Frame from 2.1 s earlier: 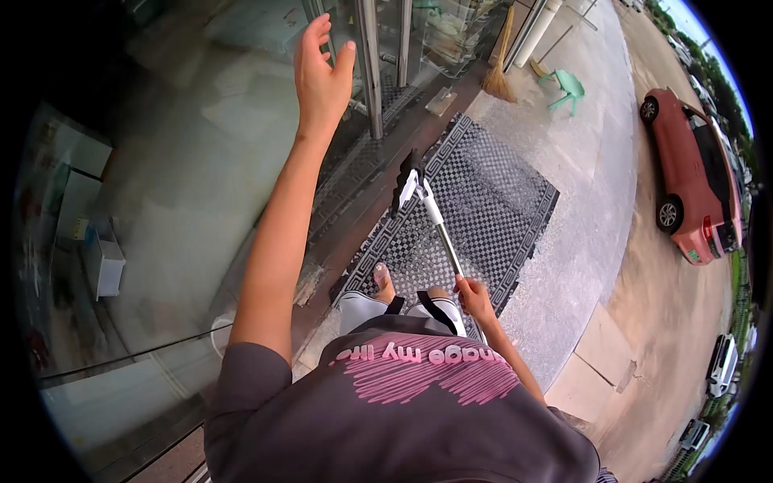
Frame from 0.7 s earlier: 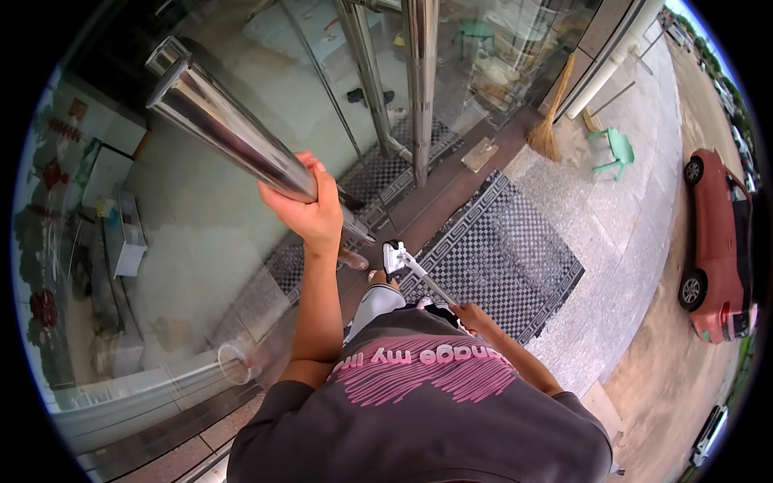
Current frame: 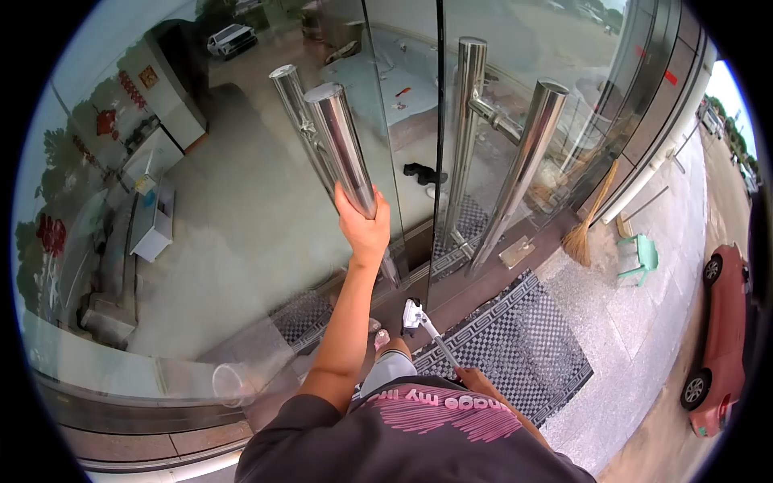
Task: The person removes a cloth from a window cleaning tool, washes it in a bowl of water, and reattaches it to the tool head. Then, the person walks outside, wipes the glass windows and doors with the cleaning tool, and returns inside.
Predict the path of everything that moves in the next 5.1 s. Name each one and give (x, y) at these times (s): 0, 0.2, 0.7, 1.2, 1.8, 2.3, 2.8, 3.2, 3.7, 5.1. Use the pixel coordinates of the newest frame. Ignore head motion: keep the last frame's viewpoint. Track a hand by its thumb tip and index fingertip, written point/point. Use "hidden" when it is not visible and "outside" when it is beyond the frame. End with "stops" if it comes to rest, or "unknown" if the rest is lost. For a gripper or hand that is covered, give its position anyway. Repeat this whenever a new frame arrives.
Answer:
long-handled window cleaning tool with white head: (441, 345) (437, 329) (401, 259) (380, 177) (406, 77) (374, 69) (311, 68) (265, 98) (237, 136) (187, 178)
black cloth: (409, 312) (403, 293) (374, 220) (359, 123) hidden hidden hidden (218, 83) (195, 142) (166, 200)
glass door with steel handle: (302, 193) (291, 177) (257, 161) (234, 138) (273, 151) (294, 76) (277, 178) (302, 202) (320, 230) (174, 291)
left hand: (377, 194)/(343, 178) (358, 173)/(323, 160) (301, 138)/(275, 130) (280, 141)/(258, 134) (266, 126)/(255, 139) (310, 79)/(299, 74) (284, 172)/(283, 179) (321, 194)/(324, 206) (346, 217)/(353, 228) (160, 204)/(156, 203)
right hand: (456, 367)/(458, 380) (449, 349)/(450, 365) (404, 267)/(404, 281) (376, 155)/(372, 162) (387, 42)/(385, 47) (357, 29)/(353, 34) (301, 58)/(300, 65) (263, 96)/(267, 103) (242, 134)/(248, 139) (195, 170)/(199, 169)

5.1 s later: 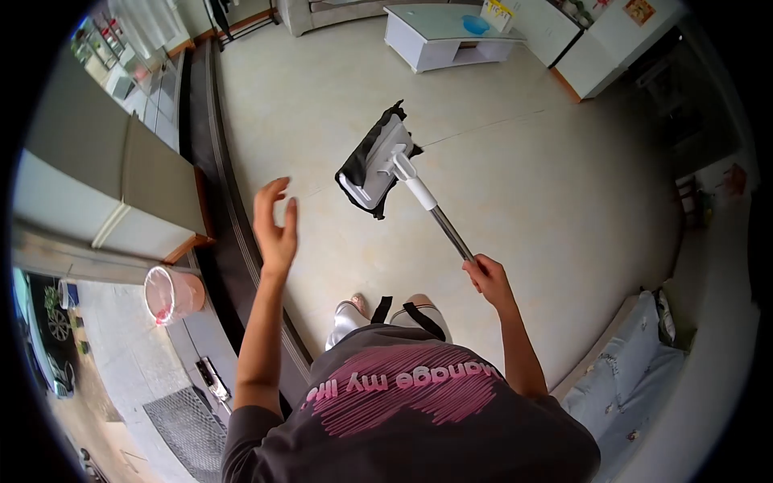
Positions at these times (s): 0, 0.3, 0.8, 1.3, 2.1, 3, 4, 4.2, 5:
long-handled window cleaning tool with white head: (444, 225) (460, 179) (455, 87) (478, 32) (496, 14) (493, 14) (517, 36) stops
black cloth: (368, 155) (424, 112) (427, 48) (471, 9) (488, 1) (473, 6) (469, 29) stops
left hand: (292, 199)/(287, 181) (426, 128)/(404, 121) (420, 52)/(411, 70) (464, 10)/(460, 22) (481, 5)/(480, 12) (477, 13)/(475, 19) (469, 29)/(470, 29) stops
right hand: (466, 264)/(470, 274) (474, 208)/(480, 213) (483, 109)/(478, 96) (496, 48)/(493, 46) (509, 14)/(506, 16) (499, 7)/(497, 10) (523, 32)/(522, 36) stops

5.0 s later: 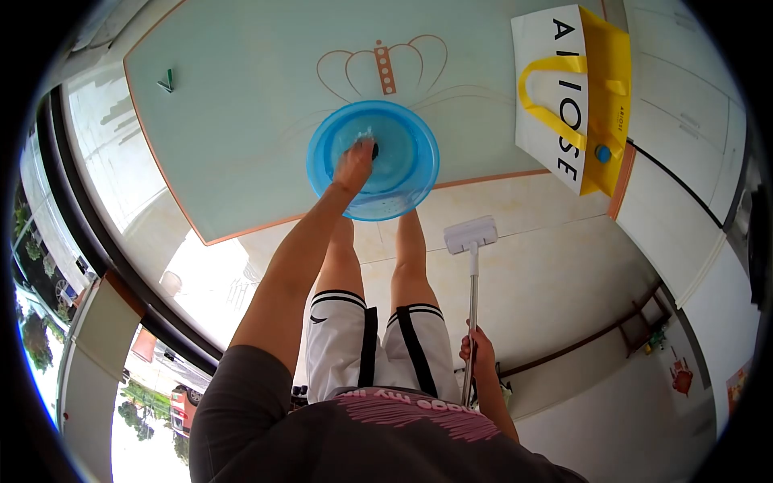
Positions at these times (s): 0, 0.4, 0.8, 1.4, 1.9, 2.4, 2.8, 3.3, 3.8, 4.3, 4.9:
long-handled window cleaning tool with white head: (473, 304) (471, 306) (468, 303) (465, 299) (462, 297) (464, 295) (465, 296) (464, 296) (460, 294) stops
black cloth: (372, 150) (342, 142) (280, 138) (286, 147) (296, 147) (291, 143) (297, 144) (300, 155) (290, 139) (292, 150) (306, 156)
blue plastic bowl: (373, 161) (359, 160) (296, 150) stops
left hand: (367, 151)/(373, 141) (354, 133)/(344, 150) (279, 139)/(281, 122) (311, 160)/(306, 131) (299, 147)/(293, 139) (287, 137)/(287, 136) (296, 156)/(300, 135) (296, 145)/(288, 144) (293, 151)/(294, 128) (292, 139)/(288, 145) (297, 165)/(297, 139)
right hand: (473, 330)/(468, 323) (471, 330)/(467, 322) (469, 328)/(463, 320) (465, 325)/(460, 319) (464, 323)/(458, 317) (465, 323)/(459, 317) (466, 322)/(460, 317) (466, 323)/(460, 317) (464, 319)/(457, 315) stops

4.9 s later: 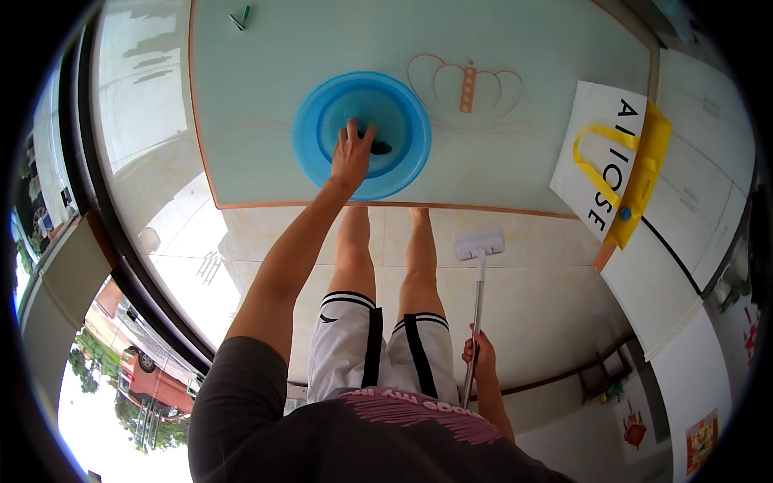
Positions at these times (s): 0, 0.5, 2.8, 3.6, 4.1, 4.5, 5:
long-handled window cleaning tool with white head: (478, 308) (476, 300) (482, 285) (483, 301) stops
black cloth: (373, 145) (364, 117) (359, 125) (356, 132) (367, 128) (371, 119) (350, 114)
left hand: (360, 151)/(371, 126) (370, 119)/(361, 133) (368, 137)/(368, 110) (354, 122)/(351, 119) (372, 138)/(383, 118) (368, 121)/(368, 116) (362, 116)/(346, 115)

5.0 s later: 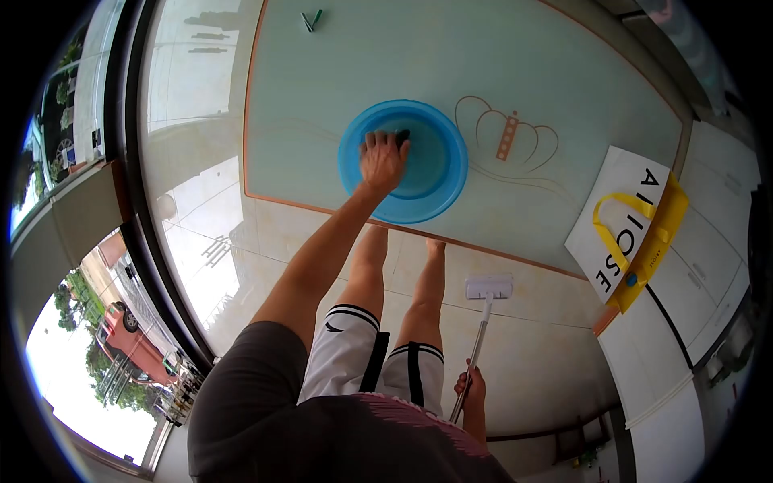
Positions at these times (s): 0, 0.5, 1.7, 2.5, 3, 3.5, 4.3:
long-handled window cleaning tool with white head: (479, 341) (477, 341) (466, 334) (502, 334) (482, 349) (453, 353) (440, 348)
black cloth: (399, 139) (412, 150) (410, 158) (402, 158) (405, 161) (386, 158) (386, 173)
left hand: (410, 144)/(395, 139) (415, 170)/(435, 159) (419, 178)/(431, 156) (410, 141)/(403, 160) (407, 158)/(412, 144) (389, 144)/(393, 165) (388, 162)/(393, 174)
right hand: (473, 367)/(468, 361) (473, 369)/(470, 378) (461, 366)/(456, 372) (493, 363)/(491, 371) (480, 370)/(474, 367) (446, 374)/(442, 369) (435, 382)/(431, 378)

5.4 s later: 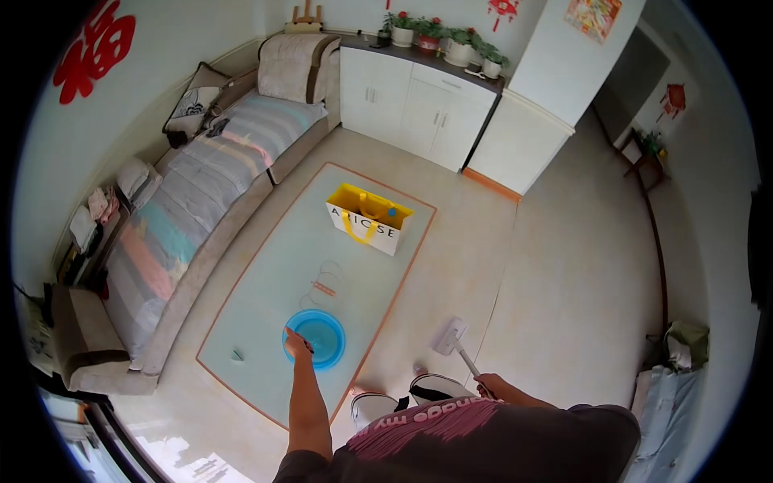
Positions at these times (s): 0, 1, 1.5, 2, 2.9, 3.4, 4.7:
long-handled window cleaning tool with white head: (471, 365) (471, 349) (451, 423) (432, 463) outside outside outside
black cloth: (307, 345) (379, 369) (400, 414) (369, 463) outside outside outside
left hand: (284, 327)/(298, 338) (373, 365)/(366, 350) (402, 418)/(391, 404) (352, 474)/(351, 471) outside outside outside
right hand: (473, 377)/(476, 383) (470, 347)/(462, 351) (413, 428)/(412, 417) (382, 457)/(382, 460) outside/(360, 475) outside (361, 467)/(359, 462)

